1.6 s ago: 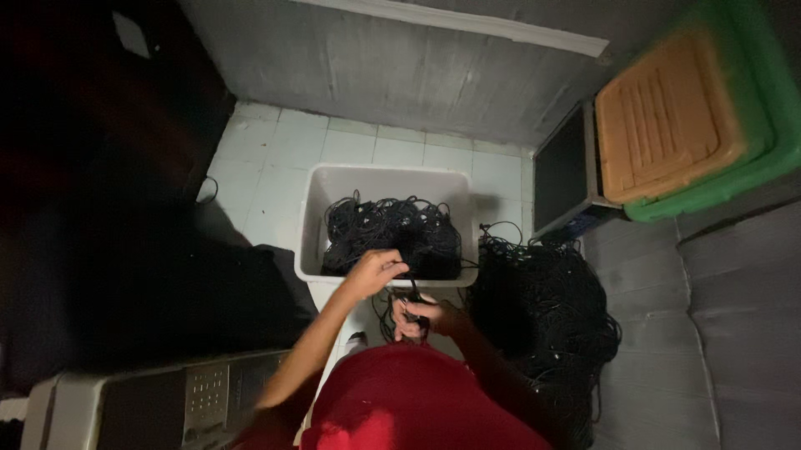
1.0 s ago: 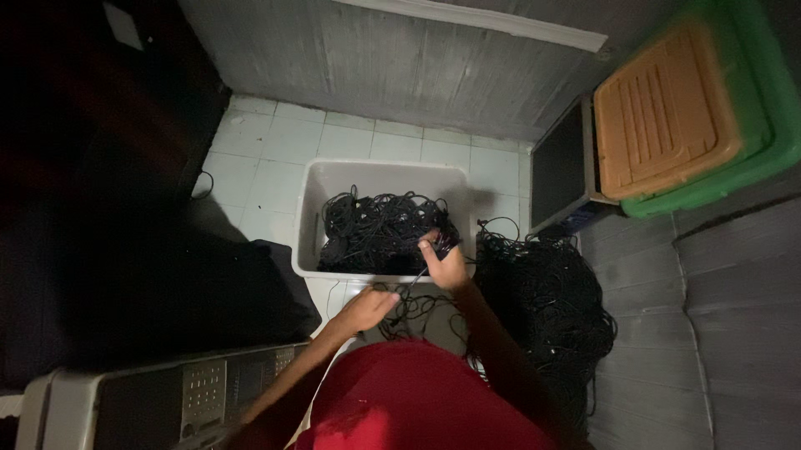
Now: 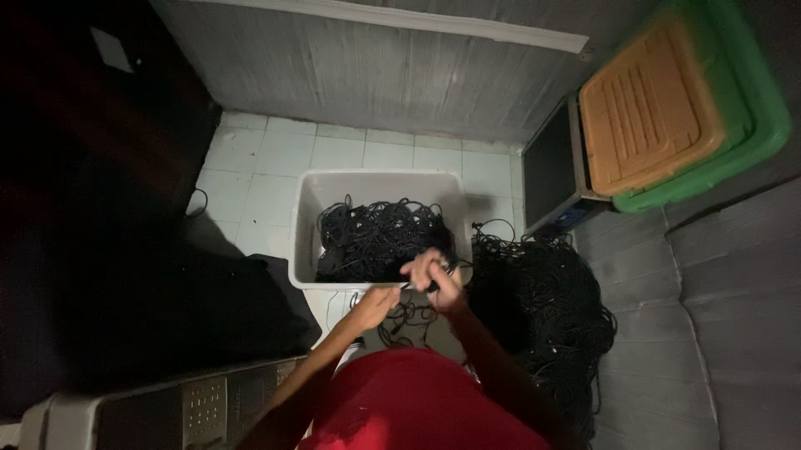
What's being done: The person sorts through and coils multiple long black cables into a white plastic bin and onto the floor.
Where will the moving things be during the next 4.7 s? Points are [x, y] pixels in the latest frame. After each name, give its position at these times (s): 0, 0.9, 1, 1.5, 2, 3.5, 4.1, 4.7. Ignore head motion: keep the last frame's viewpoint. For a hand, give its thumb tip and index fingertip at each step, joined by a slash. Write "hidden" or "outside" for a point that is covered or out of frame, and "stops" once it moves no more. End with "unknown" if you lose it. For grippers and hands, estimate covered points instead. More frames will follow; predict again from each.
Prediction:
long black cable: [437, 273] [411, 315] [408, 318] [411, 281] [424, 273] [425, 269] [422, 301] [424, 293]
left hand: [397, 287]/[391, 305] [403, 296]/[393, 292] [402, 296]/[391, 293] [395, 280]/[396, 287] [402, 294]/[404, 286] [405, 287]/[405, 287] [380, 259]/[381, 264] [380, 274]/[384, 278]
right hand: [434, 263]/[426, 273] [414, 290]/[400, 318] [409, 295]/[401, 330] [410, 288]/[413, 302] [406, 271]/[405, 284] [412, 271]/[431, 282] [412, 312]/[425, 319] [428, 298]/[435, 310]

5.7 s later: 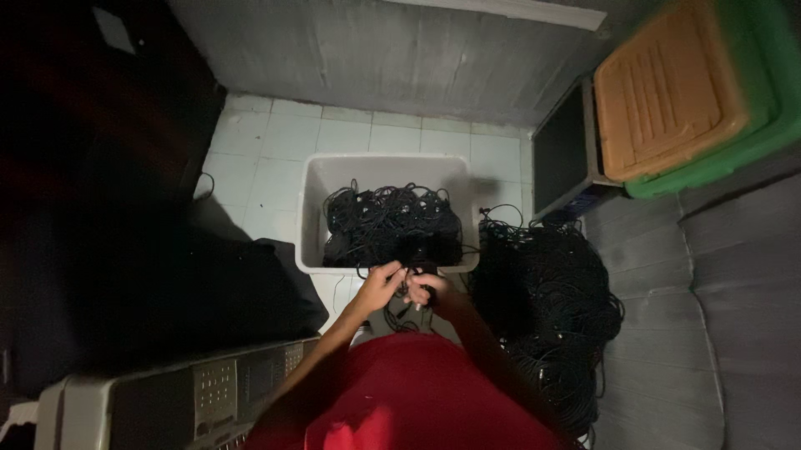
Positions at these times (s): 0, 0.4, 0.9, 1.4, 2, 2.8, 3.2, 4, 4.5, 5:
long black cable: [422, 276] [416, 283] [414, 275] [436, 231] [431, 264] [430, 290] [435, 252] [430, 255] [415, 292] [443, 246]
left hand: [404, 270]/[400, 277] [381, 264]/[400, 236] [395, 279]/[394, 282] [409, 314]/[407, 320] [420, 272]/[404, 283] [397, 232]/[387, 248] [411, 281]/[404, 300] [410, 295]/[399, 292] [408, 260]/[406, 259] [415, 288]/[405, 297]
right hand: [418, 278]/[423, 291] [422, 286]/[415, 293] [427, 283]/[420, 293] [425, 225]/[420, 210] [425, 260]/[417, 258] [423, 294]/[415, 304] [438, 236]/[427, 235] [404, 264]/[411, 263] [412, 286]/[405, 307] [437, 237]/[425, 247]

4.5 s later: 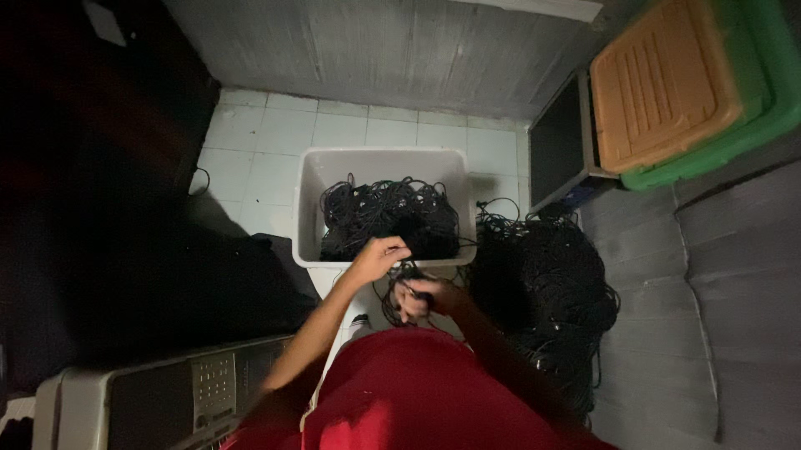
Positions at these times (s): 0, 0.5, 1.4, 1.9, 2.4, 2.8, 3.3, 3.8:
long black cable: [413, 285] [442, 240] [426, 292] [414, 276] [424, 265] [440, 264] [437, 263] [425, 271]
left hand: [406, 253]/[404, 253] [413, 281]/[403, 291] [404, 283]/[389, 266] [404, 261]/[407, 256] [409, 267]/[407, 252] [383, 249]/[384, 249] [375, 260]/[380, 245] [381, 252]/[384, 238]
right hand: [410, 279]/[403, 299] [435, 229]/[424, 239] [411, 298]/[419, 311] [430, 286]/[420, 295] [450, 266]/[443, 275] [465, 263]/[452, 271] [458, 267]/[448, 275] [439, 274]/[425, 278]

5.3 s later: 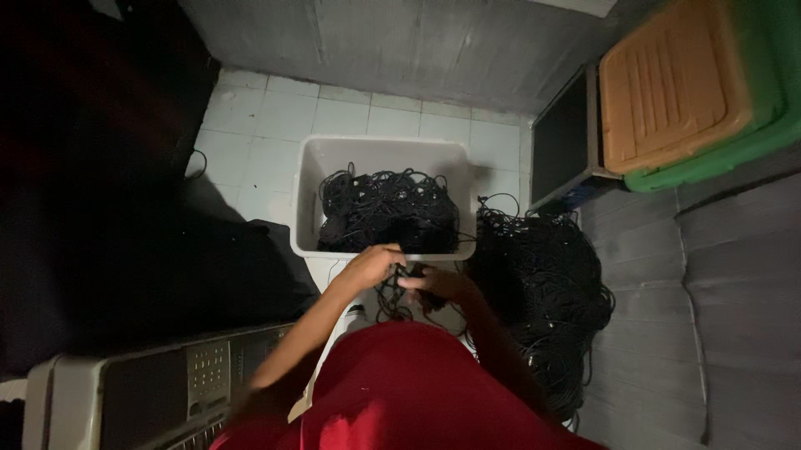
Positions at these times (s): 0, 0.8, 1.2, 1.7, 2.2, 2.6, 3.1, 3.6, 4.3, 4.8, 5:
long black cable: [422, 284] [422, 280] [424, 269] [437, 254] [457, 260] [460, 264] [457, 256] [452, 262] [452, 274] [443, 260] [439, 255]
left hand: [386, 265]/[404, 263] [388, 231]/[391, 228] [390, 253]/[394, 255] [413, 267]/[416, 251] [389, 229]/[394, 218] [382, 214]/[381, 206] [398, 218]/[404, 216] [402, 226]/[397, 234] [381, 250]/[379, 260] [380, 237]/[393, 236] [388, 226]/[422, 223]
right hand: [401, 279]/[415, 301] [420, 291]/[416, 302] [431, 283]/[419, 297] [457, 258]/[454, 285] [482, 259]/[477, 286] [488, 255]/[478, 280] [477, 252]/[465, 275] [467, 253]/[450, 276] [470, 284]/[464, 303] [465, 279]/[457, 294] [454, 272]/[441, 287]

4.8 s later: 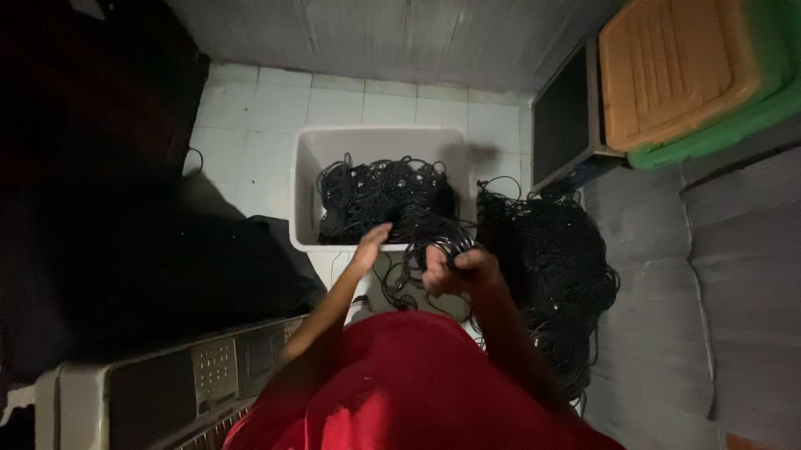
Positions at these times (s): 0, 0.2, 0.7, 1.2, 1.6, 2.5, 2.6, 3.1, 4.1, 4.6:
long black cable: [442, 244] [437, 239] [439, 236] [467, 198] [431, 237] [438, 254] [434, 257] [428, 262] [422, 262] [434, 248]
left hand: [378, 223]/[391, 222] [385, 211]/[420, 207] [401, 244]/[402, 257] [416, 273]/[404, 274] [399, 254]/[392, 246] [402, 235]/[404, 230] [400, 227]/[400, 219] [410, 222]/[409, 226] [410, 232]/[403, 229] [407, 239]/[410, 249]
right hand: [464, 262]/[457, 277] [453, 255]/[440, 271] [454, 233]/[436, 241] [440, 198]/[445, 200] [414, 259]/[414, 251] [437, 259]/[431, 269] [434, 267]/[425, 273] [440, 266]/[430, 278] [410, 268]/[406, 271] [444, 234]/[429, 248]

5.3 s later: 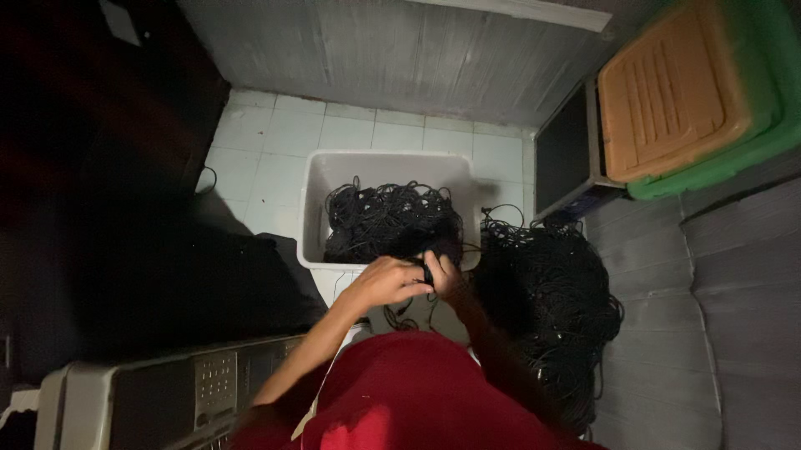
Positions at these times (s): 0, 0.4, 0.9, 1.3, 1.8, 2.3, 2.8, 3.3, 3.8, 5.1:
long black cable: [434, 264] [420, 279] [459, 238] [437, 256] [424, 282] [442, 247] [436, 251] [420, 291] [425, 271] [375, 225]
left hand: [430, 291]/[414, 287] [420, 248]/[413, 250] [417, 295]/[401, 297] [433, 291]/[419, 282] [418, 243]/[409, 240] [425, 273]/[421, 276] [419, 287]/[406, 280] [420, 272]/[413, 257] [412, 273]/[423, 251] [365, 220]/[360, 223]
right hand: [428, 253]/[419, 266] [435, 270]/[404, 295] [471, 226]/[451, 243] [426, 254]/[424, 251] [436, 270]/[402, 297] [459, 228]/[428, 229] [418, 254]/[419, 259] [424, 274]/[402, 308] [444, 270]/[420, 294] [381, 216]/[387, 206]

